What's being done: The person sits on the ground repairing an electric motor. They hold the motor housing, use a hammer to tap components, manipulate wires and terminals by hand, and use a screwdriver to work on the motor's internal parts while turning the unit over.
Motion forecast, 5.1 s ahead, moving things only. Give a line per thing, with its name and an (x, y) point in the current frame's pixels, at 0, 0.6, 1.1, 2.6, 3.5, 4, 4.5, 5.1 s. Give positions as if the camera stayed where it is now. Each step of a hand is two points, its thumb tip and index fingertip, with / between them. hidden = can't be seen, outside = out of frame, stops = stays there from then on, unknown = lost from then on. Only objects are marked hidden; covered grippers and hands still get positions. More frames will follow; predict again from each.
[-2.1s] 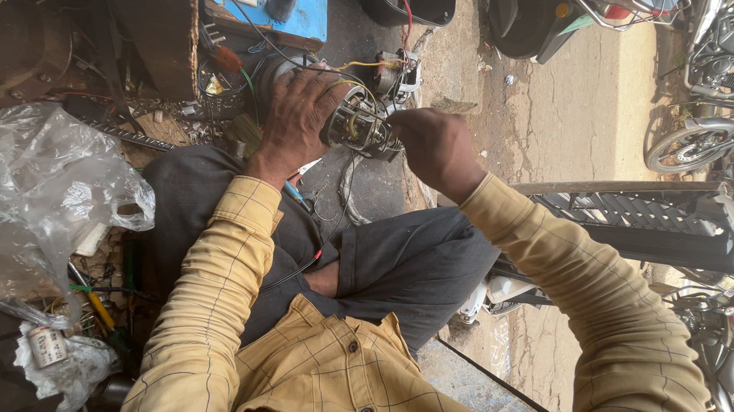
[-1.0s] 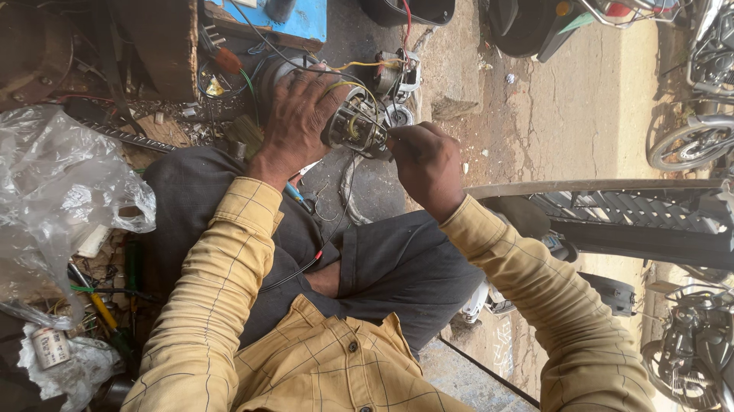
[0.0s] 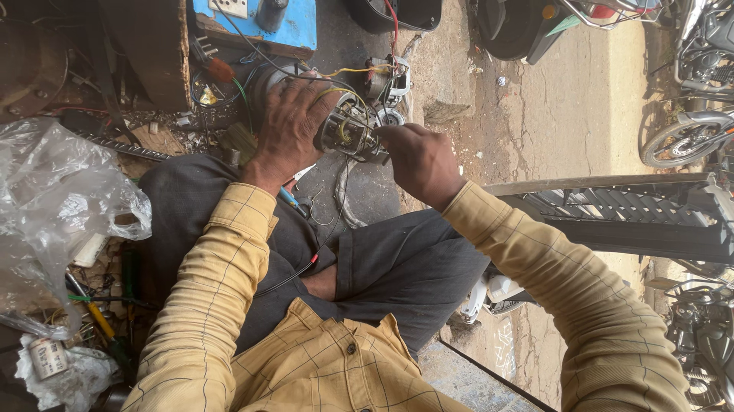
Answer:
blue-handled screwdriver: (373, 129) (372, 132) (380, 134) (367, 151) (378, 165) (385, 172) (396, 164) (393, 148)
left hand: (346, 130)/(366, 64) (348, 133)/(366, 68) (347, 132)/(367, 76) (329, 105)/(325, 95) (327, 102)/(327, 95) (327, 101)/(330, 86) (301, 92)/(294, 81) (313, 116)/(327, 105)
right hand: (382, 135)/(372, 124) (380, 135)/(371, 120) (385, 135)/(379, 131) (366, 167)/(371, 152) (373, 169)/(377, 158) (379, 180)/(383, 168) (399, 177)/(404, 158) (406, 164)/(411, 151)

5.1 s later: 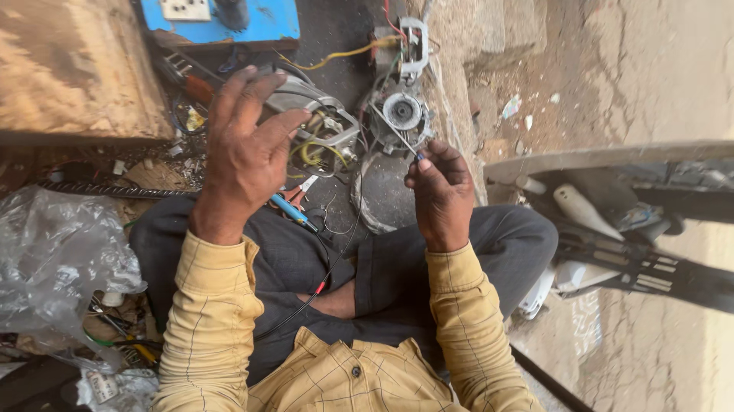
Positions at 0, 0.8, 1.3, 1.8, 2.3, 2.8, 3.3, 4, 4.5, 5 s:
silver electric motor with wires: (312, 119) (312, 119) (312, 119) (296, 122) (292, 117) (283, 117) (287, 128) (287, 128) (292, 134) (297, 139)
blue-handled screwdriver: (407, 144) (430, 169) (408, 157) (362, 153) (359, 162) (340, 156) (441, 183) (369, 161) (336, 174) (323, 169)
left hand: (291, 132)/(303, 118) (262, 116)/(261, 94) (292, 157)/(230, 80) (299, 150)/(248, 90) (297, 160)/(243, 83) (278, 137)/(236, 76) (285, 150)/(270, 129) (300, 177)/(305, 162) unknown
right hand: (425, 164)/(432, 145) (460, 170)/(465, 146) (404, 159)/(406, 144) (329, 155)/(353, 116) (327, 169)/(353, 131) (314, 159)/(339, 115) (482, 171)/(459, 152) (403, 168)/(388, 161) (342, 195)/(342, 175) (337, 193)/(337, 175)

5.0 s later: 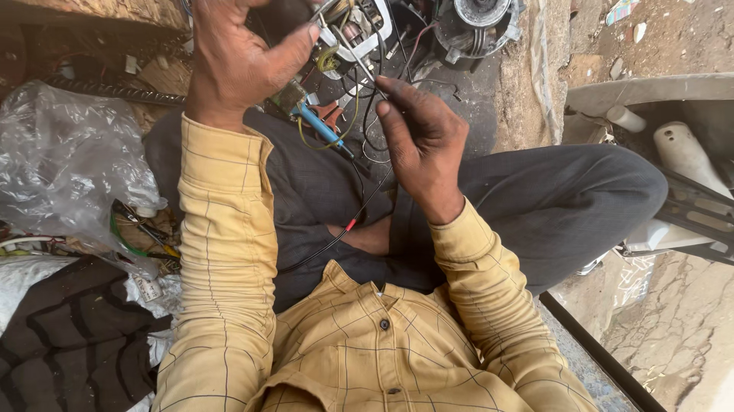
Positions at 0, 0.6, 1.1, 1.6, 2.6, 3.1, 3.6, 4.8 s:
silver electric motor with wires: (335, 23) (341, 24) (364, 24) (349, 14) outside outside outside outside
blue-handled screwdriver: (367, 72) (400, 70) (411, 74) (417, 79) outside outside (396, 8) outside
hammer with ribbed steel handle: (132, 94) (132, 94) (132, 94) (132, 94) (132, 94) (132, 94) (132, 94) (140, 118)
clear plastic bag: (71, 160) (71, 160) (71, 160) (71, 160) (71, 160) (71, 160) (71, 160) (5, 212)
left hand: (315, 25)/(298, 4) (296, 30)/(322, 26) (325, 16)/(312, 19) outside unknown
right hand: (383, 105)/(385, 81) (407, 100)/(412, 74) (414, 102)/(420, 76) (414, 106)/(424, 76) (349, 11)/(361, 2) (342, 9)/(355, 5) (436, 6)/outside (334, 48)/outside

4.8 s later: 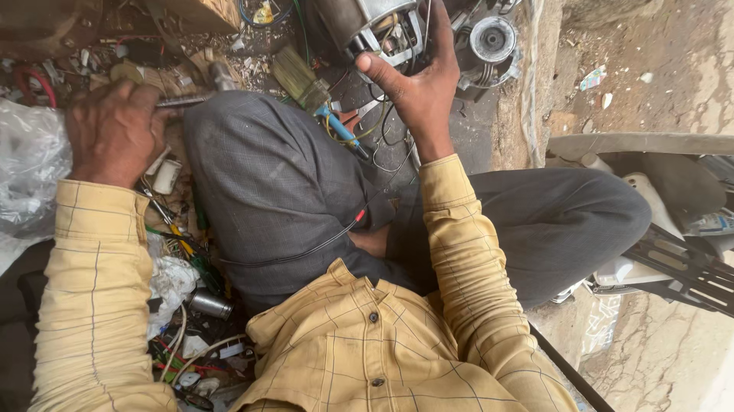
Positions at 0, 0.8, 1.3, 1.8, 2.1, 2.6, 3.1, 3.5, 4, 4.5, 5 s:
silver electric motor with wires: (369, 23) (373, 34) (365, 34) (372, 35) (376, 36) (384, 32) (392, 44) (399, 53) (405, 65) stops
blue-handled screwdriver: (428, 29) hidden hidden hidden hidden hidden hidden hidden (420, 121) (435, 122) (428, 110)
hammer with ribbed steel handle: (172, 102) (218, 78) (251, 61) (280, 63) (276, 63) (267, 81) (311, 46) (293, 73) (321, 96) stops
clear plastic bag: (30, 166) (292, 289) (376, 195) (363, 223) (375, 229) (391, 208) (370, 239) (353, 220) (387, 173) stops
left hand: (177, 98)/(154, 96) (149, 238)/(138, 203) (266, 73)/(285, 52) (282, 58)/(297, 47) (279, 55)/(290, 43) (286, 66)/(300, 69) (316, 47)/(324, 22) (314, 76)/(286, 9) (380, 140)/(382, 119) (394, 139)/(403, 124) (394, 135)/(391, 125)
right hand: (362, 64)/outside (337, 46)/(410, 5) (340, 42)/(402, 5) unknown

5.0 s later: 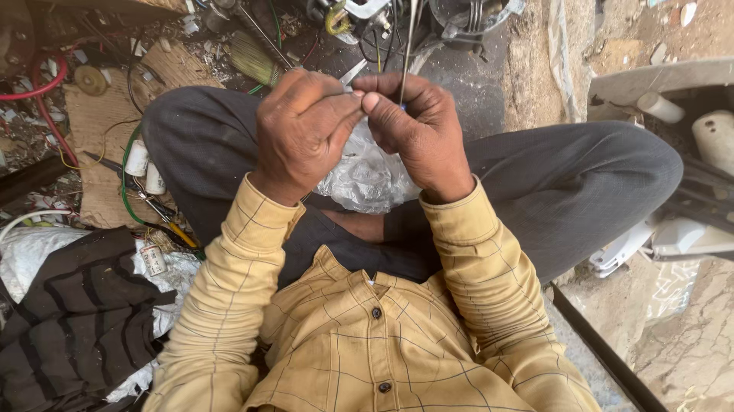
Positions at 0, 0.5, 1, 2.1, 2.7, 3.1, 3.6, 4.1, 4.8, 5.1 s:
silver electric motor with wires: (353, 11) outside outside (216, 218) (209, 217) (203, 219) (204, 217) (204, 218) (204, 219) (209, 215)
blue-handled screwdriver: (406, 69) (404, 52) (451, 47) (239, 220) (231, 218) (229, 221) (229, 218) (230, 220) (232, 226) (236, 221)
right hand: (371, 103)/(362, 90) (416, 60)/(410, 64) (450, 52)/(453, 40) (242, 260)/(224, 254) (249, 246)/(243, 237) (245, 249)/(236, 237) (229, 254)/(223, 244) (249, 249)/(225, 239) (236, 242)/(225, 233) (234, 247)/(227, 234)

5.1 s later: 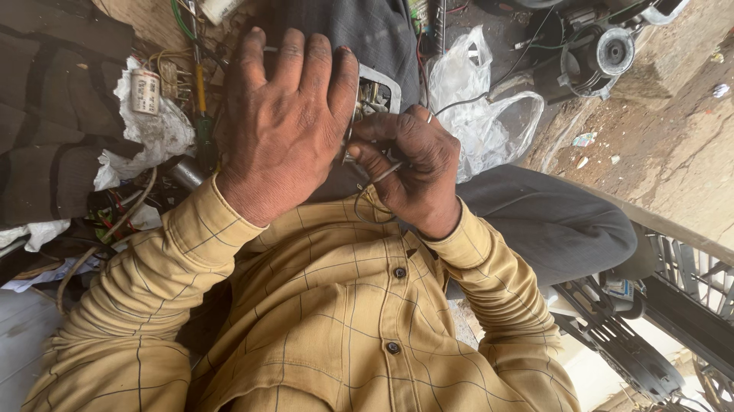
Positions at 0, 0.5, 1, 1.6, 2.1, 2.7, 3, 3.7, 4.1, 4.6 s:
silver electric motor with wires: (338, 101) (339, 100) (340, 102) (339, 97) (343, 109) (328, 108) (327, 104) (325, 105) stops
blue-handled screwdriver: (351, 124) (355, 125) (351, 136) (351, 125) (505, 145) (426, 163) (418, 163) (416, 168) (408, 170) (405, 166)
left hand: (341, 103)/(336, 54) (339, 109)/(336, 57) (345, 106)/(338, 57) (339, 108)/(339, 52) (348, 196)/(380, 105) (328, 188)/(360, 123) (332, 186)/(363, 119) (333, 185)/(360, 120) (335, 183)/(360, 122) (327, 185)/(360, 120)
right hand: (350, 147)/(361, 131) (358, 152)/(363, 138) (355, 151)/(359, 135) (356, 151)/(359, 132) (480, 164)/(494, 123) (438, 175)/(452, 161) (430, 178)/(445, 162) (428, 183)/(442, 168) (427, 182)/(430, 169) (422, 180)/(427, 174)

